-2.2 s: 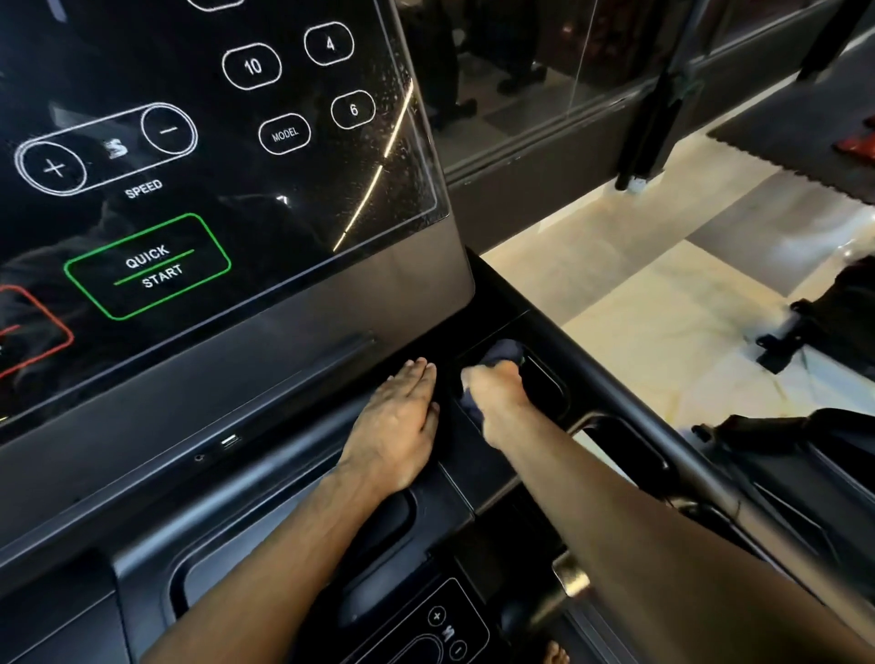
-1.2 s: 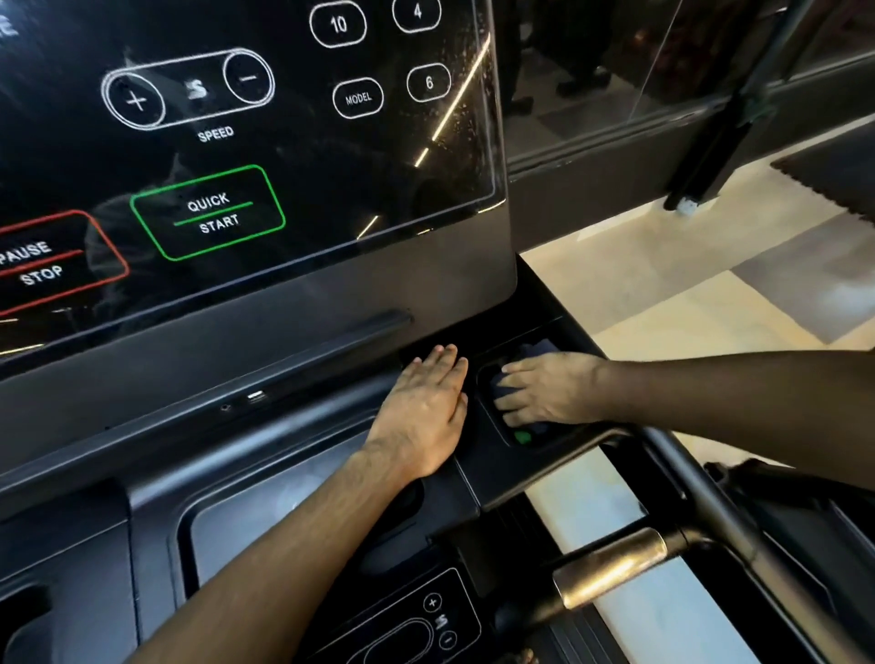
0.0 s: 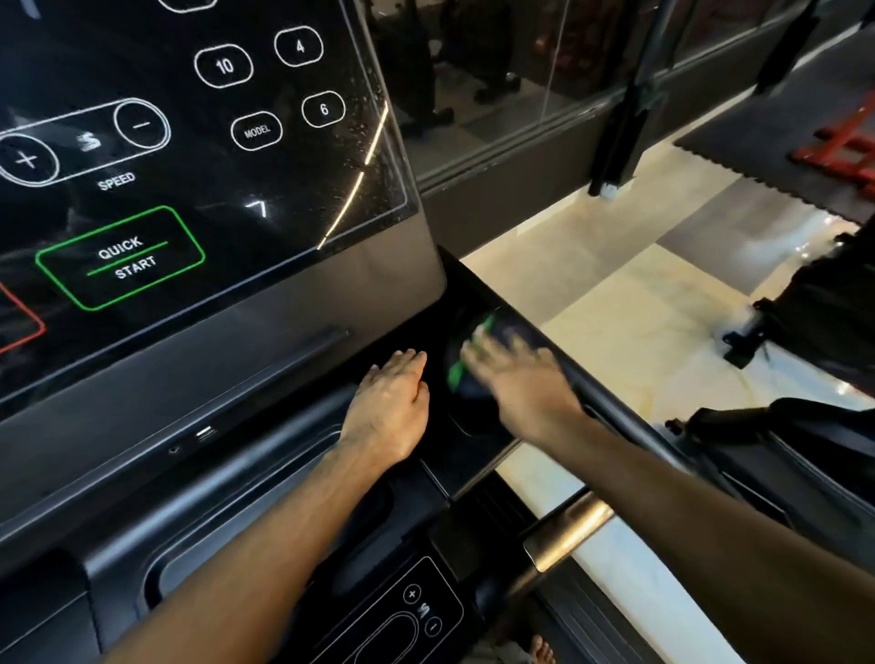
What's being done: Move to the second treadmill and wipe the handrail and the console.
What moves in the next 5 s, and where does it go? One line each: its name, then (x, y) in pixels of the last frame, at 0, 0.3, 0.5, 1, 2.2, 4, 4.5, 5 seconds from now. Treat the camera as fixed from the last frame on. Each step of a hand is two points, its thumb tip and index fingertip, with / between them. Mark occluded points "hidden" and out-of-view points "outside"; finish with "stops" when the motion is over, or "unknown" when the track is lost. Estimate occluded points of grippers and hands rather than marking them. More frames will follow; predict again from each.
dark navy towel with green mark: (481, 359) (514, 379) (519, 421) outside outside hidden (699, 558) (648, 533)
left hand: (418, 378)/(420, 343) (424, 379)/(430, 344) (466, 386)/(480, 353) (849, 590)/(873, 561) outside outside/(848, 602) (793, 542)/(764, 532) (773, 537)/(757, 527)
right hand: (496, 389)/(465, 351) (511, 425)/(500, 416) (565, 433)/(560, 419) outside outside unknown

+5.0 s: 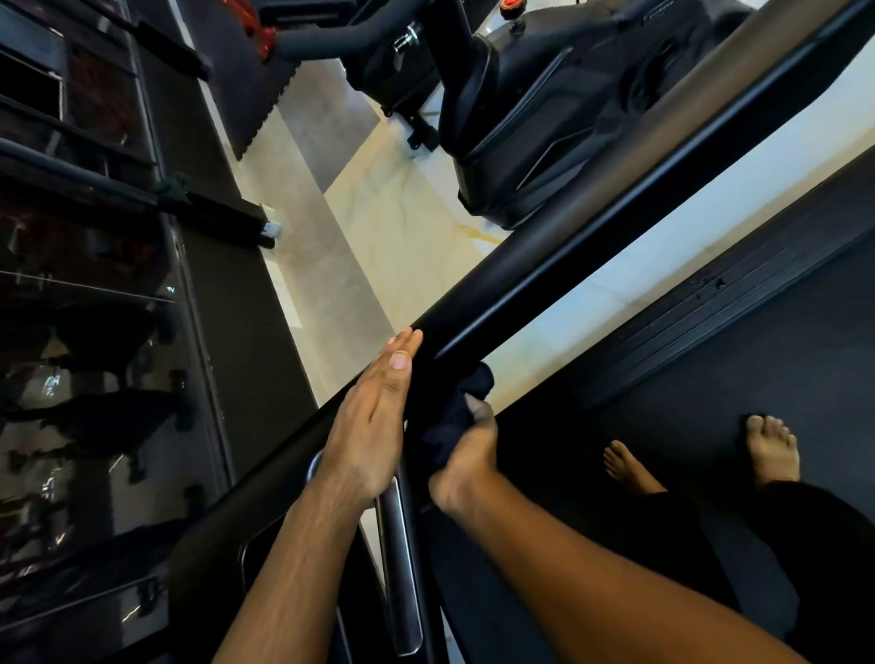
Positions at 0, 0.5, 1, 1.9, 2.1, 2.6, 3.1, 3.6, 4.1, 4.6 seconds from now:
dark navy towel with green mark: (455, 411) (488, 372) (534, 334) (613, 274) (659, 234) (782, 136) (799, 134) outside (339, 316) (211, 459)
left hand: (403, 351)/(424, 329) (479, 291)/(488, 262) (519, 274)/(518, 235) (613, 204)/(607, 161) (633, 192)/(623, 150) (689, 137)/(676, 96) (759, 78)/(737, 41) outside (313, 403)/(316, 379) (186, 538)/(183, 528)
right hand: (464, 391)/(425, 388) (528, 335)/(482, 320) (579, 277)/(528, 280) (695, 197)/(617, 216) (715, 172)/(643, 205) (841, 73)/(769, 122) (845, 64)/(832, 75) outside (338, 330)/(312, 322) (209, 464)/(199, 461)

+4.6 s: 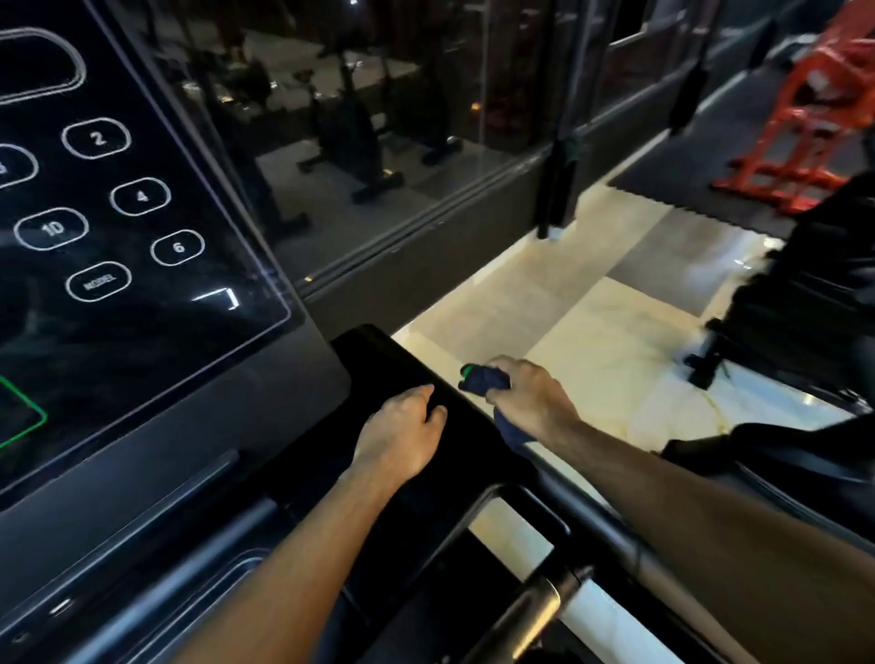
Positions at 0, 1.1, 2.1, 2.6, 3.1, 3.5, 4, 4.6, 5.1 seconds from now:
dark navy towel with green mark: (492, 387) (407, 350) (421, 363) (443, 387) (437, 381) (462, 397) (459, 399) (475, 411) (504, 424)
left hand: (442, 401)/(432, 379) (401, 357)/(382, 333) (413, 369)/(395, 342) (425, 380)/(406, 351) (437, 386)/(418, 358) (445, 393)/(427, 363) (457, 400)/(437, 372) (475, 412)/(453, 383) (488, 421)/(469, 389)
right hand: (492, 392)/(484, 372) (394, 341)/(390, 333) (409, 355)/(406, 352) (431, 362)/(430, 366) (436, 380)/(432, 370) (450, 384)/(451, 389) (461, 394)/(460, 382) (480, 406)/(477, 402) (496, 423)/(494, 417)

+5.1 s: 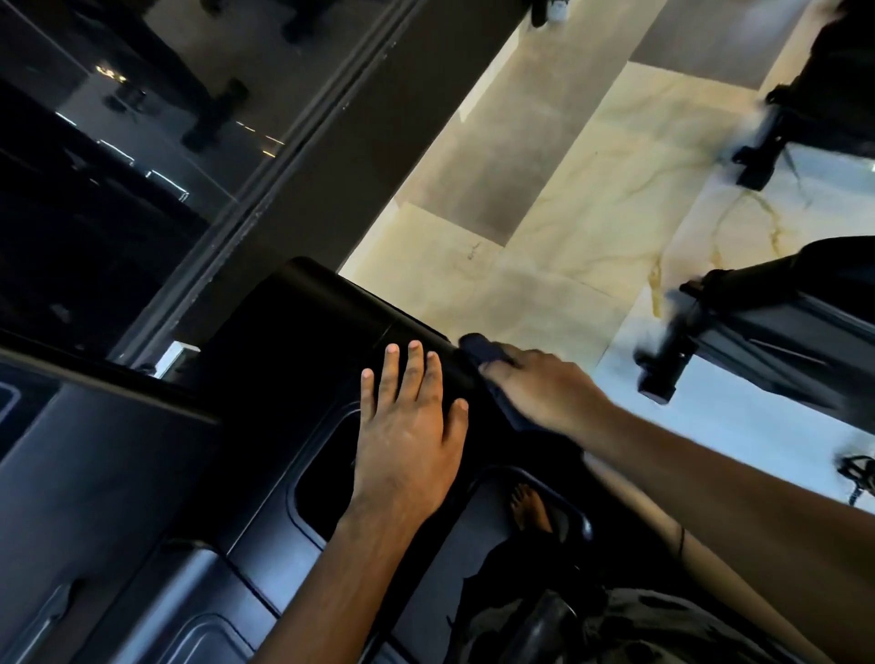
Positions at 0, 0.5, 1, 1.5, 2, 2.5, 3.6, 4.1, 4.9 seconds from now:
dark navy towel with green mark: (489, 367) (534, 395) (528, 402) (564, 413) (610, 439) (631, 446) (723, 525) (755, 534) (852, 578)
left hand: (458, 392)/(429, 341) (489, 400)/(454, 351) (519, 415)/(477, 364) (549, 435)/(502, 379) (578, 457)/(528, 394) (603, 468)/(552, 407) (687, 522)/(629, 446) (732, 548)/(663, 465) (800, 578)/(728, 502)
right hand: (478, 372)/(477, 357) (516, 376)/(520, 385) (537, 399)/(532, 395) (558, 420)/(552, 393) (600, 430)/(593, 427) (639, 450)/(622, 445) (738, 540)/(703, 495) (775, 509)/(755, 501) outside/(846, 558)

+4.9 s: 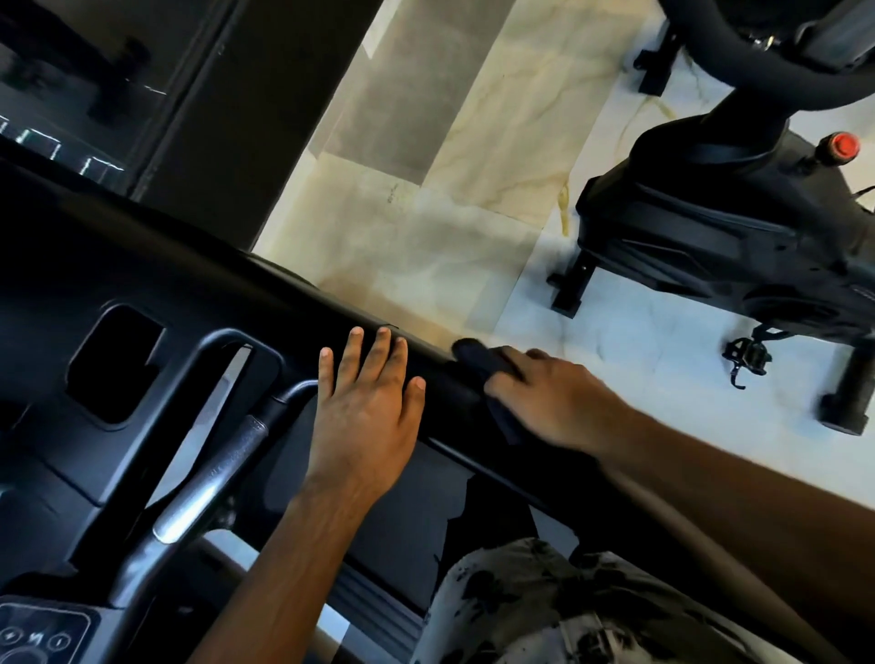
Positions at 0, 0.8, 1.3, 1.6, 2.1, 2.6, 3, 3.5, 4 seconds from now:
dark navy towel with green mark: (491, 376) (561, 416) (633, 447) (661, 463) (661, 473) (761, 500) (836, 530) outside (666, 564)
left hand: (416, 372)/(398, 332) (483, 413)/(454, 360) (539, 436)/(501, 381) (567, 454)/(525, 393) (608, 483)/(562, 410) (704, 542)/(638, 449) (777, 586)/(738, 496) (760, 623)/(786, 557) (657, 550)/(691, 510)
right hand: (495, 364)/(500, 366) (572, 398)/(571, 390) (623, 424)/(625, 443) (651, 433)/(641, 433) (707, 478)/(674, 442) (766, 506)/(751, 492) (858, 553)/(838, 522) outside/(761, 647) (686, 562)/(666, 567)

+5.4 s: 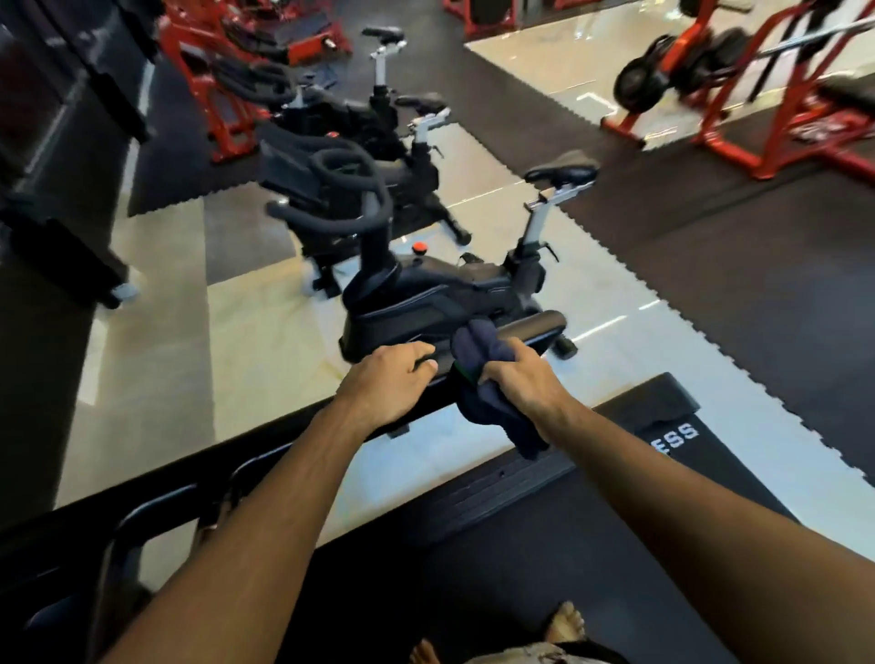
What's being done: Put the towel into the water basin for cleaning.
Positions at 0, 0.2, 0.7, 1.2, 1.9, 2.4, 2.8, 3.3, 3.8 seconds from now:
dark navy towel with green mark: (487, 379) (609, 360) outside outside outside outside outside outside outside
left hand: (433, 359)/(435, 344) (547, 327)/(551, 318) (842, 259)/(836, 256) outside outside outside outside outside outside
right hand: (488, 379)/(494, 372) (610, 347)/(602, 342) outside outside outside outside outside outside outside

